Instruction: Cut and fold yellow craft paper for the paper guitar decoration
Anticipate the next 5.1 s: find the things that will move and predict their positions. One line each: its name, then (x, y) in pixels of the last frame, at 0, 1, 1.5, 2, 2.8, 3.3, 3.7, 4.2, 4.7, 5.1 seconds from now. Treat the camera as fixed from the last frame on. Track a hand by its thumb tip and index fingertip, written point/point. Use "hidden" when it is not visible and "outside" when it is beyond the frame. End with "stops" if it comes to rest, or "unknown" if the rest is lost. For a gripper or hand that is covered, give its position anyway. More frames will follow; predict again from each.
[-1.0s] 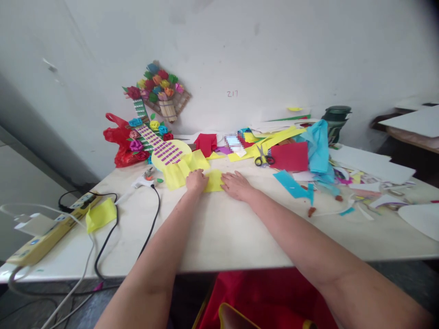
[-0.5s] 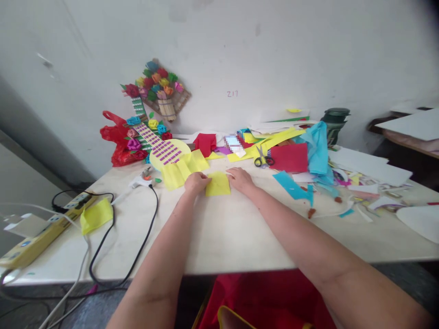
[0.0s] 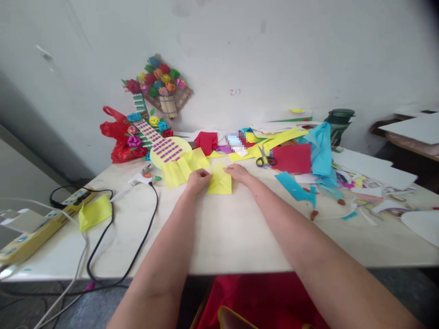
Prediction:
right hand: (224, 169)/(226, 175) (228, 165)/(229, 170) (227, 170)/(227, 170) (227, 172)/(225, 171) (228, 171)/(224, 167) stops

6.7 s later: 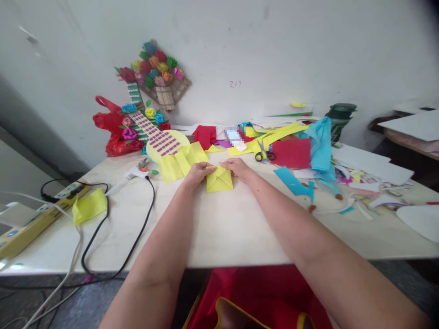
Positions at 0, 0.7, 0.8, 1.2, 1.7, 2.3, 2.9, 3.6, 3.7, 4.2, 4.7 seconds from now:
small folded yellow craft paper: (219, 179) (220, 179) (220, 179) (220, 175) (215, 170) (218, 175) stops
left hand: (217, 169)/(215, 169) (215, 168)/(212, 172) (216, 168)/(211, 171) (213, 165)/(209, 169) (209, 163)/(205, 166) (210, 172)/(214, 170) (214, 174)/(216, 174) (216, 176)/(216, 172) (216, 176)/(216, 172) (214, 176)/(216, 175) (213, 179)/(216, 178)
right hand: (220, 165)/(223, 168) (219, 167)/(222, 169) (219, 166)/(223, 169) (222, 162)/(226, 166) (222, 166)/(222, 158) (226, 171)/(223, 167) (223, 173)/(220, 172) (222, 176)/(221, 175) stops

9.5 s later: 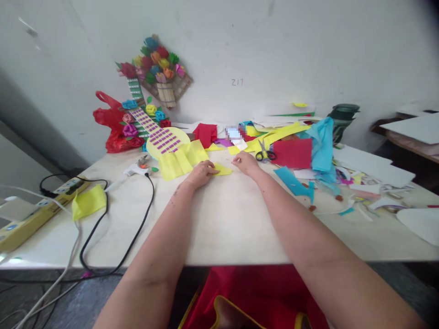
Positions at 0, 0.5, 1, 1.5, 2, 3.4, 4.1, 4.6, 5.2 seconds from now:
left hand: (213, 172)/(220, 173) (212, 172)/(212, 167) (201, 168)/(200, 161) (207, 167)/(208, 161) (209, 171)/(207, 164) (215, 170)/(211, 161) (216, 171)/(211, 160) (219, 175)/(211, 163) (218, 176)/(210, 173)
right hand: (233, 162)/(234, 163) (222, 172)/(217, 171) (220, 173)/(216, 172) (219, 172)/(216, 173) (219, 173)/(215, 170) (217, 171)/(224, 158) (222, 172)/(227, 158) (222, 174)/(226, 159) (222, 169)/(224, 166)

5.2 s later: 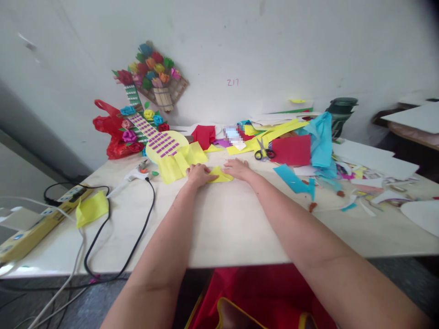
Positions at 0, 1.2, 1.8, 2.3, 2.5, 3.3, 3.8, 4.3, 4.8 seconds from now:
left hand: (218, 177)/(209, 174) (216, 168)/(216, 169) (214, 171)/(213, 167) (211, 170)/(213, 166) (211, 170)/(212, 166) (209, 171)/(213, 165) (212, 165)/(212, 169) (214, 169)/(211, 173) (215, 169)/(211, 174)

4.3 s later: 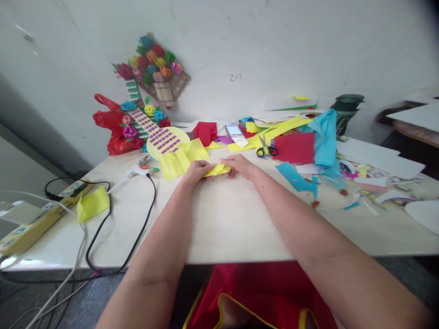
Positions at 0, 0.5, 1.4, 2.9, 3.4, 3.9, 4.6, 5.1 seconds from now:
left hand: (216, 166)/(212, 170) (216, 166)/(213, 170) (210, 161)/(205, 168) (218, 167)/(218, 171) (221, 168)/(220, 173) (224, 170)/(221, 177) (217, 163)/(212, 170) (215, 162)/(215, 163)
right hand: (220, 160)/(222, 166) (218, 167)/(223, 167) (216, 170)/(223, 169) (217, 162)/(219, 163) (217, 162)/(218, 163) (217, 161)/(219, 163) (218, 157)/(220, 165) (218, 163)/(224, 166)

